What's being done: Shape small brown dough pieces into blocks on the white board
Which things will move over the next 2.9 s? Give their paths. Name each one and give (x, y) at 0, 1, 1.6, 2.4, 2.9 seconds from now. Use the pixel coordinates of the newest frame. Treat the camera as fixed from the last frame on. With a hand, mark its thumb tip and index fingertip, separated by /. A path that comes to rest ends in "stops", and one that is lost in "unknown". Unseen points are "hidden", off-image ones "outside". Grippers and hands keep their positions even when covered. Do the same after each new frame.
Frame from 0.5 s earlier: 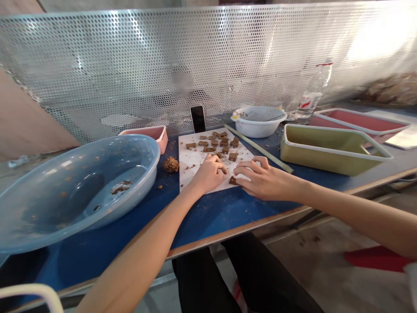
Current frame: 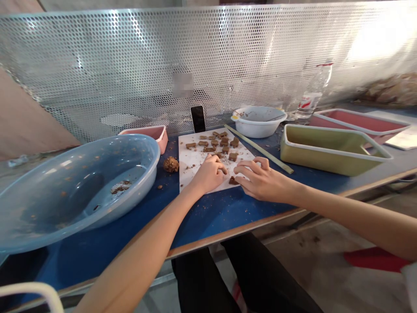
brown dough piece: (233, 181) (233, 180) (232, 176) (230, 174) (229, 173)
left hand: (216, 171)/(227, 177) (216, 173)/(227, 177) (215, 171)/(227, 167) (215, 169)/(224, 167) (232, 180)/(226, 173)
right hand: (243, 182)/(239, 180) (241, 178)/(239, 178) (236, 173)/(237, 172) (232, 172)/(231, 172) (232, 170)/(232, 171)

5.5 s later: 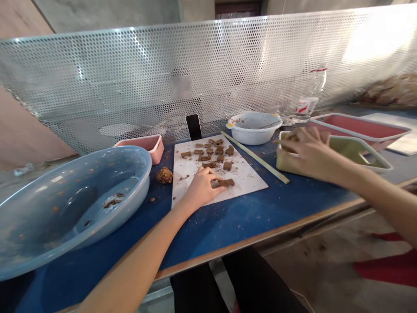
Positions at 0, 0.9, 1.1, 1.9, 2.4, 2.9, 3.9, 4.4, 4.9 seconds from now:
right hand: (271, 157)/(266, 151) (230, 191)/(229, 181) (231, 190)/(229, 181) (230, 194)/(226, 183) (231, 193)/(227, 183) (230, 193)/(225, 182) (231, 193)/(227, 184) (233, 190)/(230, 183) (237, 176)/(235, 175)

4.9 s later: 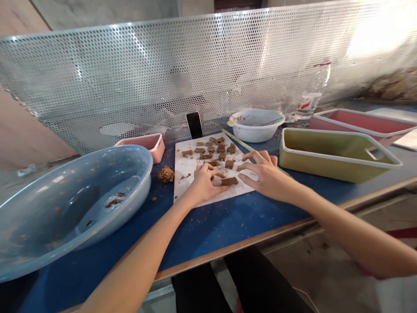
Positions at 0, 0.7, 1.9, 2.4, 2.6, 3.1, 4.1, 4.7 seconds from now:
left hand: (229, 188)/(225, 179) (225, 188)/(223, 180) (222, 175)/(221, 178) stops
right hand: (239, 174)/(237, 173) (234, 183)/(226, 184) (280, 147)/(269, 146) (239, 189)/(223, 182) (240, 191)/(225, 185) (242, 189)/(229, 185) (242, 184)/(232, 179) (233, 183)/(228, 176)

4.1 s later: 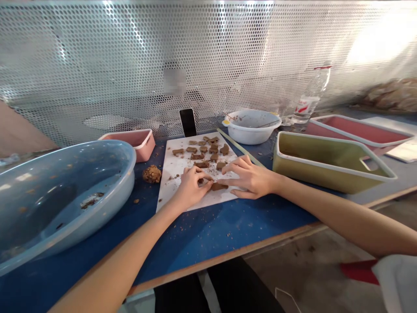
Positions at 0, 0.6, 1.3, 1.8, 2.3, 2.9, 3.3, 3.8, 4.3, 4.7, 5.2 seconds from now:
left hand: (211, 181)/(212, 182) (211, 181)/(213, 181) (211, 181)/(212, 181) (211, 181)/(213, 181) (211, 180)/(213, 181) (218, 191)/(212, 186) stops
right hand: (233, 189)/(222, 184) (223, 188)/(219, 180) (220, 192)/(220, 183) (219, 191)/(220, 182) (223, 187)/(222, 182) (226, 185)/(223, 180) (225, 186)/(223, 181) (224, 188)/(222, 181) stops

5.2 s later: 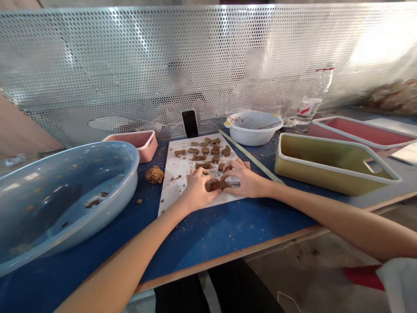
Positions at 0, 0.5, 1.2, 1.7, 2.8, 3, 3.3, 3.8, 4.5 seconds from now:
brown dough piece: (218, 185) (219, 185) (222, 186) (222, 193) stops
left hand: (220, 190)/(218, 186) (220, 192)/(216, 188) (216, 187)/(217, 178) (207, 180)/(214, 178) (206, 179)/(214, 181) (206, 180)/(214, 181) (205, 180)/(212, 182) (204, 191)/(216, 191) (204, 190)/(215, 191)
right hand: (223, 190)/(222, 183) (223, 190)/(223, 183) (225, 187)/(224, 184) (229, 197)/(222, 194) (231, 198)/(222, 195) (230, 200)/(222, 196) (231, 201)/(223, 196) (224, 196)/(223, 190) (222, 196)/(221, 188)

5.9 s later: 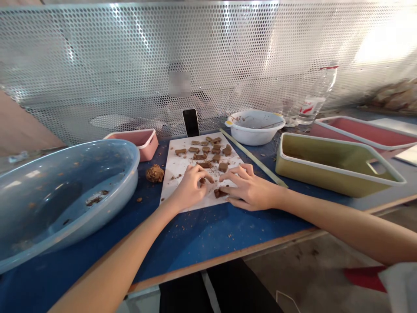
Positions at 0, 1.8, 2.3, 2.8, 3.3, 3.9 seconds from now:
left hand: (202, 184)/(213, 185) (225, 203)/(230, 174) (221, 200)/(222, 174) stops
right hand: (229, 197)/(221, 193) (320, 131)/(317, 145) (237, 210)/(233, 188) (227, 216)/(225, 190) stops

